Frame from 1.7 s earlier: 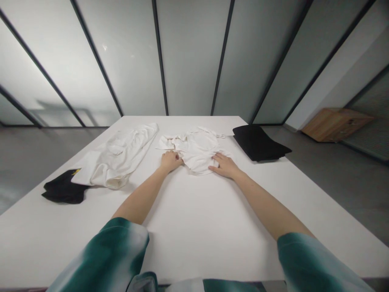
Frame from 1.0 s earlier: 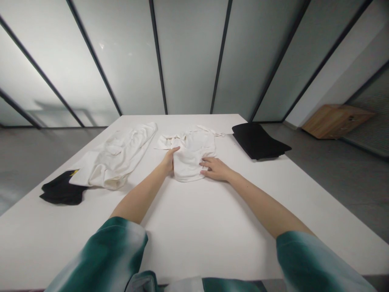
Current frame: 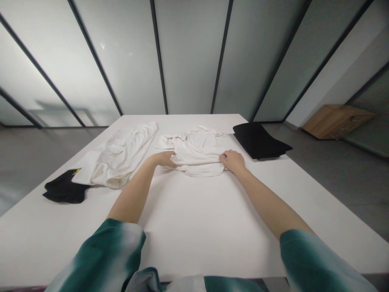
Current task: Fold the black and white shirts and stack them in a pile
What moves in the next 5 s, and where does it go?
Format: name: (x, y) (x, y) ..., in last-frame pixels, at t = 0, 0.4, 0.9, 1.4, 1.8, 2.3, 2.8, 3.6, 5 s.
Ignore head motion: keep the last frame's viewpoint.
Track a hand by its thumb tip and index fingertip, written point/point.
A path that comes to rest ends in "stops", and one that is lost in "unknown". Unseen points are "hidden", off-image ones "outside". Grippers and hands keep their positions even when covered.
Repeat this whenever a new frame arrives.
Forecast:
white T-shirt: (197, 150) (198, 149) (195, 149) (196, 145) (198, 144) (194, 144) (191, 143) (199, 162) (198, 167)
left hand: (176, 162)/(178, 154) (176, 144)/(177, 140) (179, 158)/(176, 156) (175, 159)/(179, 155) (178, 146)/(174, 142) (150, 136)/(155, 133) (153, 135)/(156, 130) (159, 144)/(163, 149) (183, 154)/(179, 147)
right hand: (222, 156)/(223, 158) (221, 156)/(222, 157) (211, 161)/(214, 161) (220, 158)/(217, 156) (221, 150)/(223, 144) (250, 130)/(247, 130) (212, 156)/(211, 156) (245, 136)/(243, 145) (213, 155)/(214, 149)

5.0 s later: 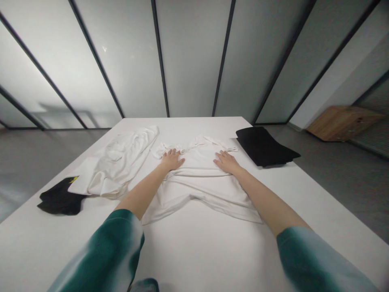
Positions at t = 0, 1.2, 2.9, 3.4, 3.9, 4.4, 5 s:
left hand: (184, 159)/(180, 152) (178, 139)/(178, 130) (181, 169)/(178, 159) stops
right hand: (215, 160)/(216, 154) (214, 136)/(217, 126) (244, 133)/(240, 135) (213, 138)/(212, 141) (215, 155)/(216, 149) (208, 152)/(210, 150) (203, 151)/(200, 151)

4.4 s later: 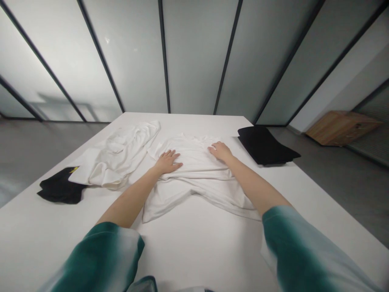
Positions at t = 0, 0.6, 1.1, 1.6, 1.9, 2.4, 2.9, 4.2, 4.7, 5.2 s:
right hand: (209, 149)/(211, 147) (204, 148)/(201, 148) (218, 140)/(217, 139) (220, 138)/(221, 137) (212, 144)/(212, 142) (211, 152)/(211, 147) (211, 163)/(210, 156) stops

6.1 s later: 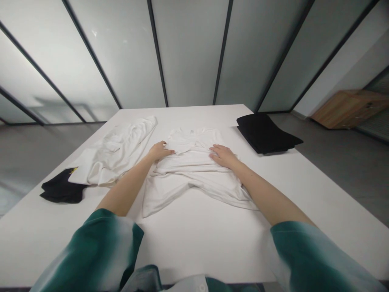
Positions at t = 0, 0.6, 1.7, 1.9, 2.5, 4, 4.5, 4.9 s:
white T-shirt: (193, 162) (194, 162) (193, 164) (194, 163) (195, 161) (196, 153) stops
left hand: (172, 151)/(167, 144) (167, 156)/(166, 153) (160, 155)/(159, 161) (163, 151)/(162, 149) (178, 151)/(174, 145) (181, 160)/(176, 148) unknown
right hand: (210, 155)/(209, 149) (200, 139)/(201, 141) (168, 129)/(167, 130) (189, 130)/(187, 130) (212, 148)/(212, 142) (215, 160)/(218, 151) (217, 167)/(223, 157) (218, 167)/(223, 157)

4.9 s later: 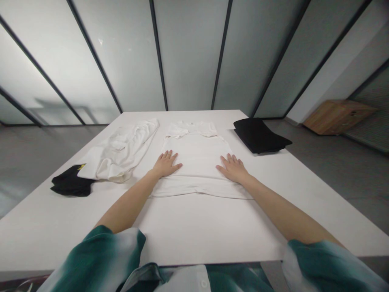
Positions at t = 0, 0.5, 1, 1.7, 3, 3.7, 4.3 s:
white T-shirt: (197, 156) (198, 156) (198, 156) (197, 156) (195, 146) (196, 146) (202, 152)
left hand: (181, 165)/(177, 154) (180, 164)/(176, 155) (180, 164)/(176, 155) (180, 165)/(175, 155) (182, 167)/(178, 159) (162, 159)/(167, 153) (168, 136)/(171, 138)
right hand: (217, 166)/(221, 157) (217, 167)/(218, 159) (217, 167)/(218, 159) (218, 165)/(219, 157) (217, 167)/(218, 161) (234, 161)/(228, 158) (237, 138)/(233, 137)

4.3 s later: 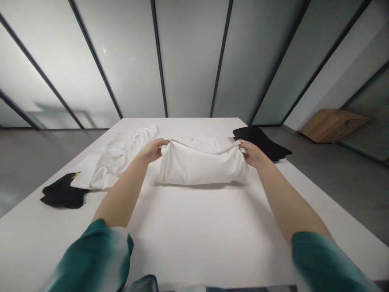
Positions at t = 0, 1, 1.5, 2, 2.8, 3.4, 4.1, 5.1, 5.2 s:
white T-shirt: (202, 161) (199, 172) (197, 170) (194, 159) (194, 160) (194, 151) (196, 151) (195, 156) (195, 156)
left hand: (167, 144)/(171, 146) (161, 157)/(161, 157) (162, 154)/(160, 155) (161, 139)/(159, 138) (175, 170)/(167, 161) (166, 159)/(158, 160) (159, 154)/(155, 158) (159, 160)/(157, 161) (158, 158)/(157, 155)
right hand: (236, 147)/(232, 146) (234, 158)/(229, 158) (232, 158)/(230, 150) (223, 141)/(222, 138) (215, 169)/(218, 162) (226, 158)/(228, 159) (235, 156)/(234, 158) (235, 164)/(235, 168) (236, 161)/(234, 163)

